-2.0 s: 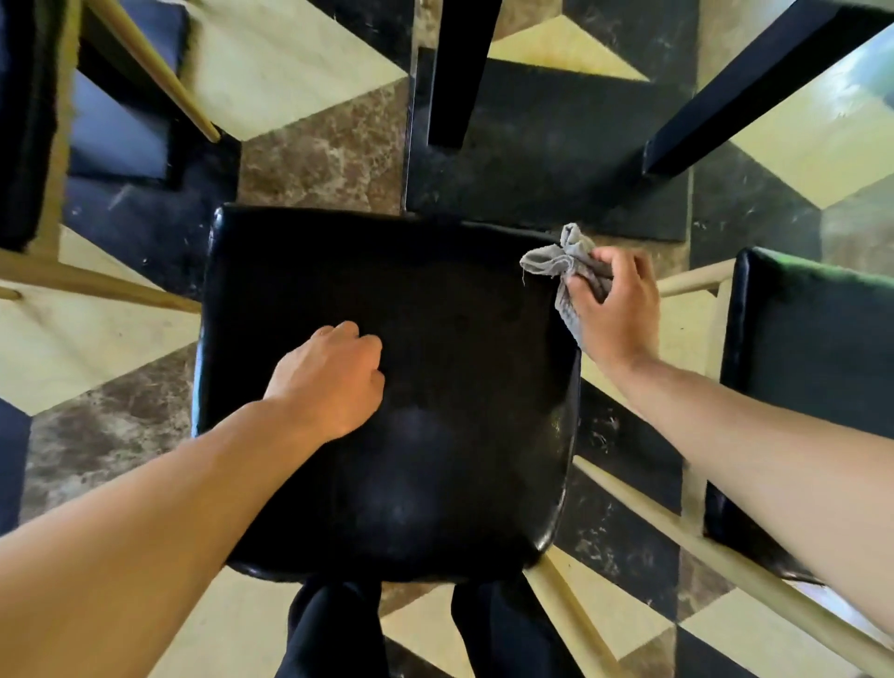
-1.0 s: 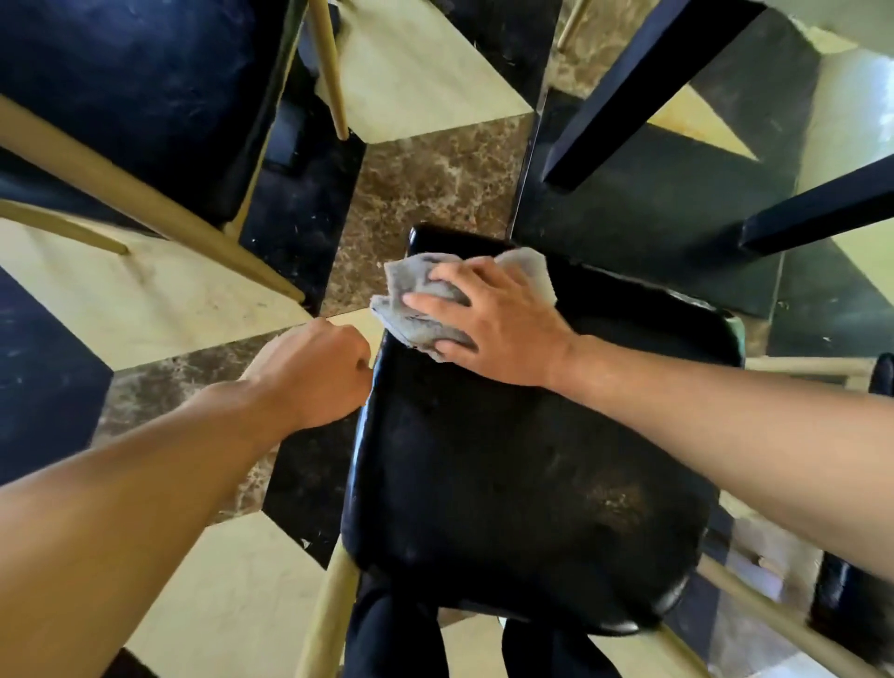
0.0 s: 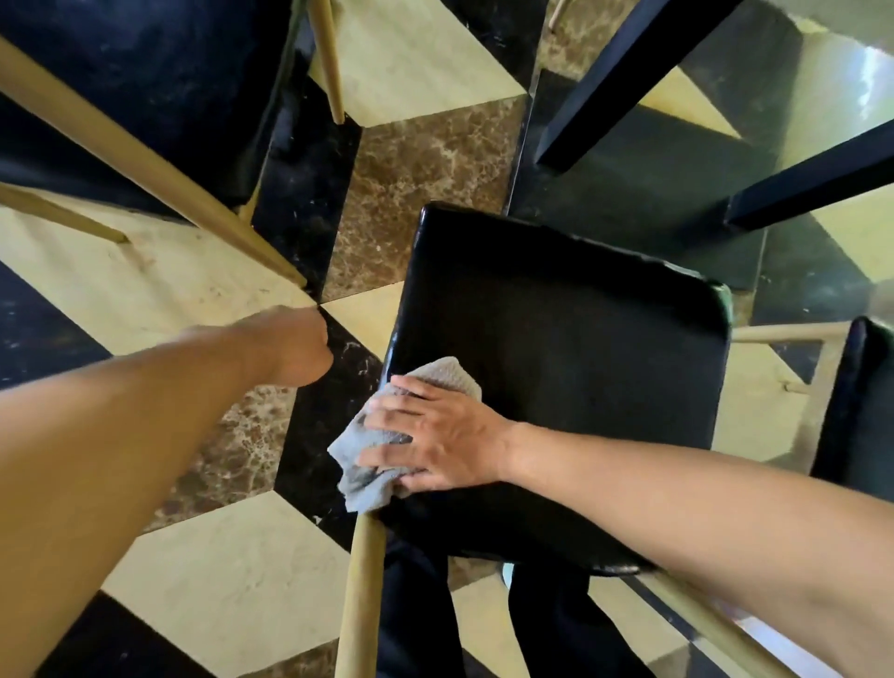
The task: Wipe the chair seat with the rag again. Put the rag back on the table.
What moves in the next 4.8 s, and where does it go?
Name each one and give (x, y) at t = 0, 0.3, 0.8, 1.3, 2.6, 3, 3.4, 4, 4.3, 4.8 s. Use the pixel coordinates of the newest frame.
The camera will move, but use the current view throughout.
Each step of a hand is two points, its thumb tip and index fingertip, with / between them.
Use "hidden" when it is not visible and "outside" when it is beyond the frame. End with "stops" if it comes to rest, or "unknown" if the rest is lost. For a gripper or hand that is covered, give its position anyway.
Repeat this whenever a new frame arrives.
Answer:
gray rag: (391, 433) (542, 278) (687, 369) (453, 420) outside hidden outside outside outside outside
left hand: (316, 348)/(310, 365) (420, 331)/(414, 351) (487, 354)/(479, 374) (414, 395)/(406, 418) unknown
right hand: (400, 470)/(367, 440) (549, 308)/(556, 265) (693, 392)/(732, 383) (445, 470)/(442, 412) unknown

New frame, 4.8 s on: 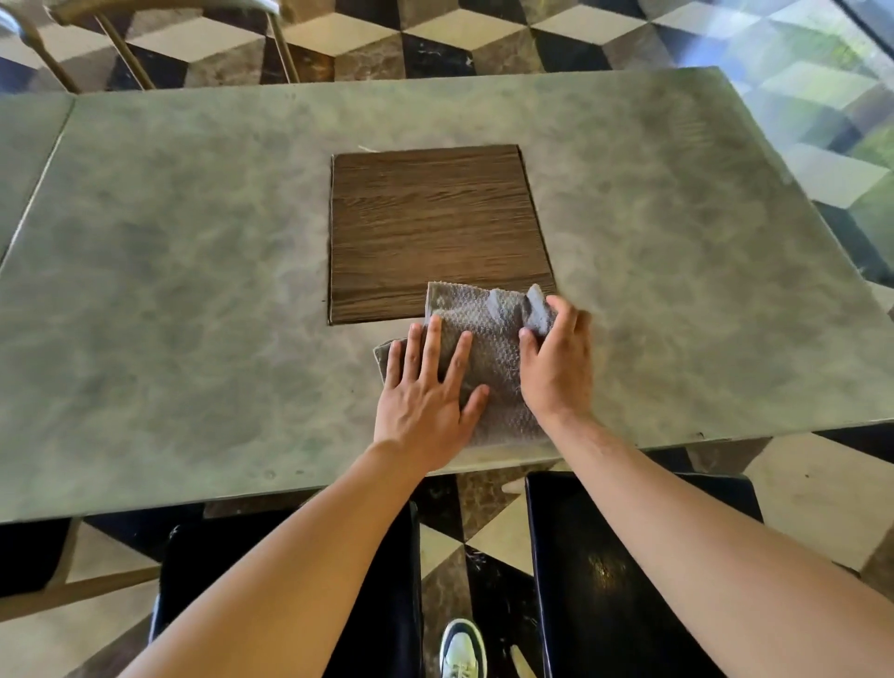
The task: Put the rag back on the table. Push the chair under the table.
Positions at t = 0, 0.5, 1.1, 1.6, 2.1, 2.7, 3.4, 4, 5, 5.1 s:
wooden chair with black seat: (307, 608) (307, 608) (307, 608) (307, 608) (310, 624) (308, 626) (290, 632) (287, 533) (283, 523) (281, 524)
left hand: (483, 384)/(461, 329) (427, 424)/(396, 357) outside outside outside outside outside outside outside outside
right hand: (529, 335)/(550, 305) (475, 425)/(491, 375) outside outside outside outside outside (423, 646)/(419, 661) (419, 533)/(410, 556) (420, 529)/(406, 552)

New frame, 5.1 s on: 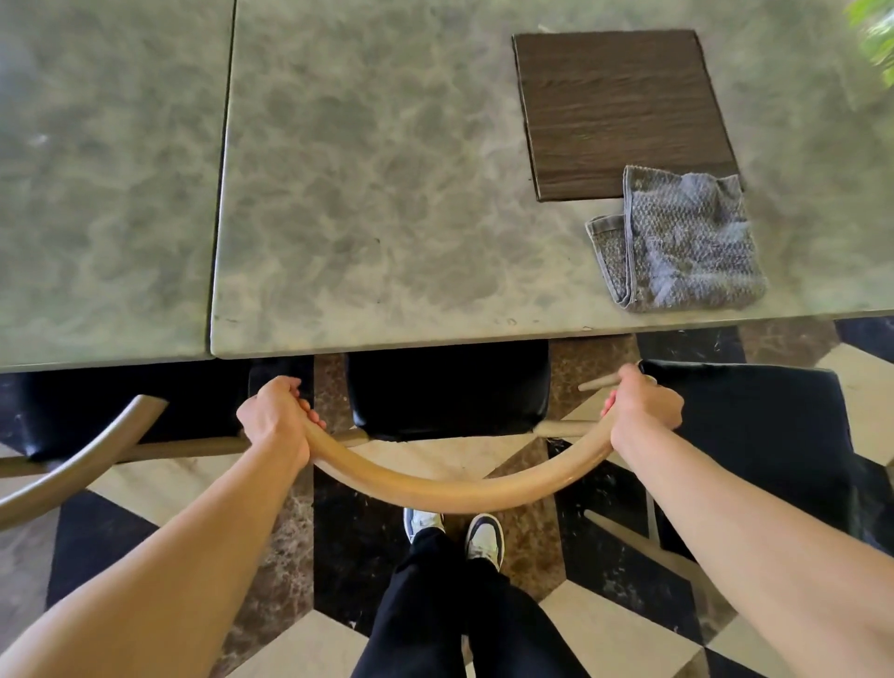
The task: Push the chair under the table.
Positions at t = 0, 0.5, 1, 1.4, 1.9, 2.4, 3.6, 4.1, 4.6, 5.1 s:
wooden chair with black seat: (447, 389) (447, 384) (446, 384) (448, 383) (448, 380) (449, 374) (496, 376) stops
wooden chair with black seat: (761, 454) (761, 454) (761, 454) (761, 454) (761, 454) (761, 454) (854, 511) outside outside outside
left hand: (296, 387)/(296, 392) (270, 367)/(296, 379) (266, 360)/(300, 378) (269, 358)/(302, 377) (276, 367)/(280, 388) (317, 414)/(327, 440) outside (827, 602)/(784, 570) (774, 571)/(770, 576) (791, 563)/(788, 566)
right hand: (624, 373)/(615, 390) (617, 353)/(610, 369) (638, 345)/(616, 361) (649, 347)/(620, 357) (639, 348)/(625, 363) (743, 438)/(728, 462) outside outside outside outside

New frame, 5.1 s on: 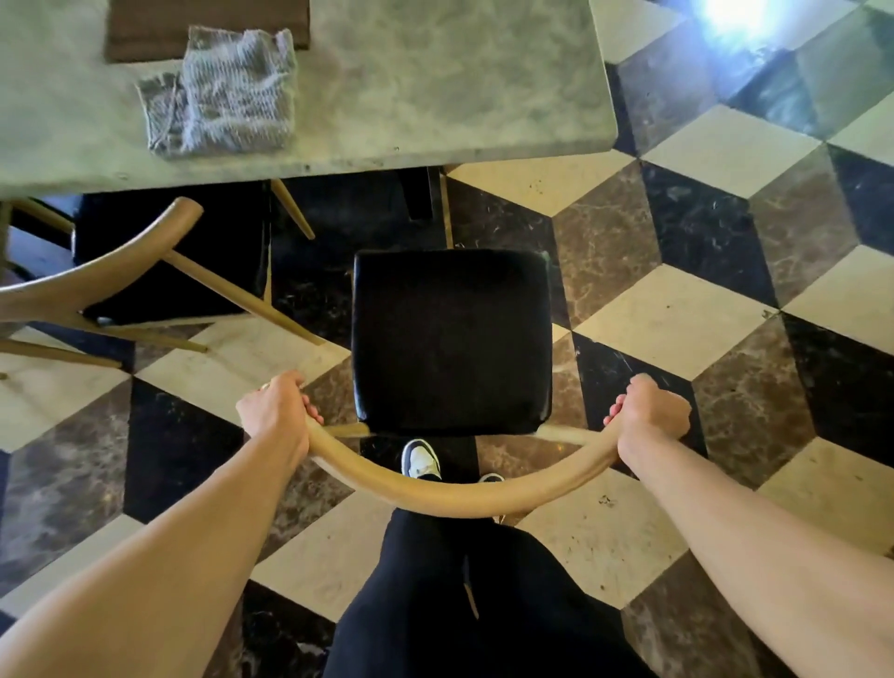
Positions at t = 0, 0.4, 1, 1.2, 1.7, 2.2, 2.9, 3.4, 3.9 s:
wooden chair with black seat: (451, 343) (432, 254) (423, 211) (422, 207) (418, 199) (421, 201) (418, 204) (411, 217) (401, 219)
left hand: (297, 382)/(295, 384) (282, 311)/(277, 312) (264, 217)/(280, 231) (267, 208)/(280, 220) (269, 193)/(281, 202) (275, 187)/(288, 199) (293, 198)/(290, 198) (292, 208)/(288, 215) (294, 237)/(291, 247)
right hand: (637, 387)/(626, 396) (626, 293)/(607, 304) (595, 214)/(587, 218) (592, 199)/(583, 206) (582, 186)/(573, 188) (580, 185)/(574, 189) (578, 182)/(572, 188) (567, 175)/(579, 188) (527, 225)/(563, 198)

